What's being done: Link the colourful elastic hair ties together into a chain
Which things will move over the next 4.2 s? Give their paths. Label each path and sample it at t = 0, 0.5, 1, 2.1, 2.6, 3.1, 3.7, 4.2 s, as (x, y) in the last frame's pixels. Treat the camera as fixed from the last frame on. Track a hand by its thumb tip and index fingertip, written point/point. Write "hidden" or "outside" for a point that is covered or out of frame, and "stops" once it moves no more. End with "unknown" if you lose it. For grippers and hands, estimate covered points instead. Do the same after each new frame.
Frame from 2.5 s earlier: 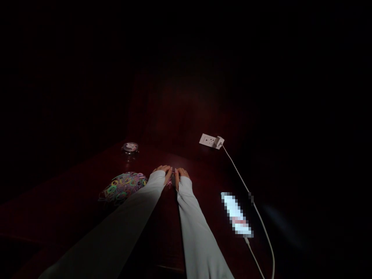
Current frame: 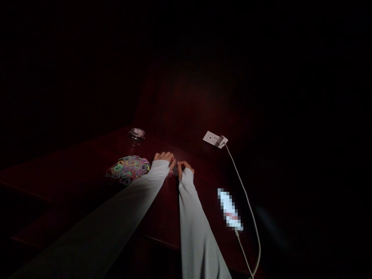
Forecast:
left hand: (173, 160)/(173, 162) (187, 168)/(189, 169) (176, 164)/(178, 165) (139, 140)/(138, 145) (140, 142)/(138, 148) stops

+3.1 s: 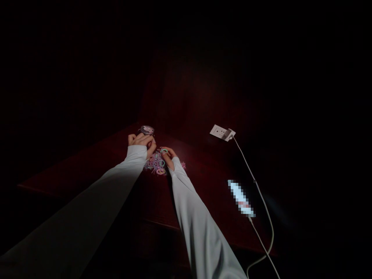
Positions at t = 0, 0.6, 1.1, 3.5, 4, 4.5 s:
left hand: (153, 141)/(151, 147) (151, 141)/(151, 147) (152, 142)/(150, 148) (161, 144)/(161, 151) (165, 151)/(163, 153) (164, 149)/(163, 155)
right hand: (159, 151)/(160, 149) (158, 154)/(153, 154) (156, 157)/(157, 156) (171, 144)/(165, 147) (168, 143)/(162, 144) (172, 144)/(167, 151)

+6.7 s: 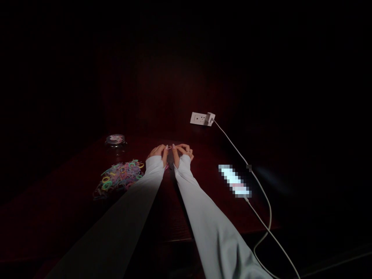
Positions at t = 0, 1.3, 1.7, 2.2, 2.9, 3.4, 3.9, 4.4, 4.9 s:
small pink hair tie: (170, 147) (171, 146) (171, 146) (182, 151) hidden hidden hidden hidden hidden
left hand: (165, 147)/(166, 154) (161, 146)/(162, 153) (159, 144)/(162, 152) (162, 155)/(165, 158) (113, 181)/(115, 170) (99, 182)/(111, 175) (106, 177)/(112, 172) (108, 177)/(115, 168) (115, 175)/(122, 168)
right hand: (172, 144)/(171, 148) (180, 142)/(179, 146) (180, 143)/(178, 146) (183, 148)/(181, 151) (165, 168)/(166, 159) (140, 185)/(142, 169) (129, 192)/(121, 170) (142, 185)/(140, 166) (142, 177)/(134, 164)

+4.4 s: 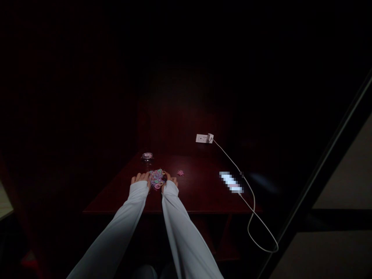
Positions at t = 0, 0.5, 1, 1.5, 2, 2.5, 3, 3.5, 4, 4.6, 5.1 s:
left hand: (147, 179)/(149, 174) (150, 178)/(152, 175) (147, 177)/(149, 173) (150, 177)/(149, 175) (150, 178)/(149, 175) (148, 177)/(150, 175) (148, 175)/(151, 174) (149, 174)/(152, 174) (150, 177)/(152, 175) (153, 180)/(153, 176) (154, 181)/(153, 177)
right hand: (166, 185)/(164, 174) (166, 180)/(161, 171) (168, 178)/(165, 175) (165, 179)/(162, 174) (165, 177)/(162, 176) (159, 181)/(159, 176) (162, 180)/(160, 178) (162, 180)/(160, 177) (161, 179)/(159, 177) (159, 178)/(157, 176) (157, 180)/(156, 177)

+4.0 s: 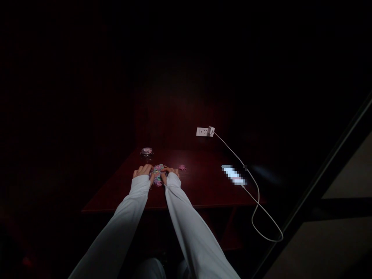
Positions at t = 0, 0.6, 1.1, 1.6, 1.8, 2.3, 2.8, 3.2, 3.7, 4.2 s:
left hand: (151, 173)/(153, 171) (155, 175)/(154, 172) (156, 176)/(154, 173) (157, 176)/(156, 171) (159, 179)/(156, 167) (146, 171)/(150, 172) (148, 171)/(151, 172) (137, 171)/(143, 170) (141, 169)/(146, 170) (144, 168)/(147, 170)
right hand: (163, 174)/(160, 172) (160, 174)/(158, 172) (158, 175)/(158, 173) (178, 167)/(174, 165) (188, 167)/(184, 166) (157, 172)/(156, 170) (159, 171)/(158, 171) (163, 168)/(163, 169) (152, 179)/(151, 175) (154, 176)/(154, 175)

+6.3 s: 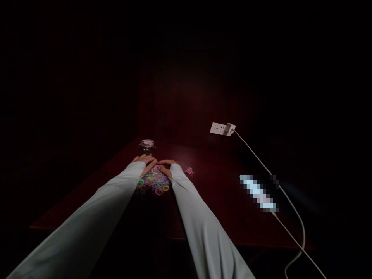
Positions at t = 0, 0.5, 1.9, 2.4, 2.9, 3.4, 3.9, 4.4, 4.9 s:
right hand: (157, 168)/(156, 164) (158, 163)/(158, 162) (159, 156)/(158, 161) (156, 166)/(157, 167) (158, 157)/(159, 159) (163, 151)/(163, 156) (165, 150)/(164, 154) (159, 154)/(159, 158) (160, 154)/(160, 158)

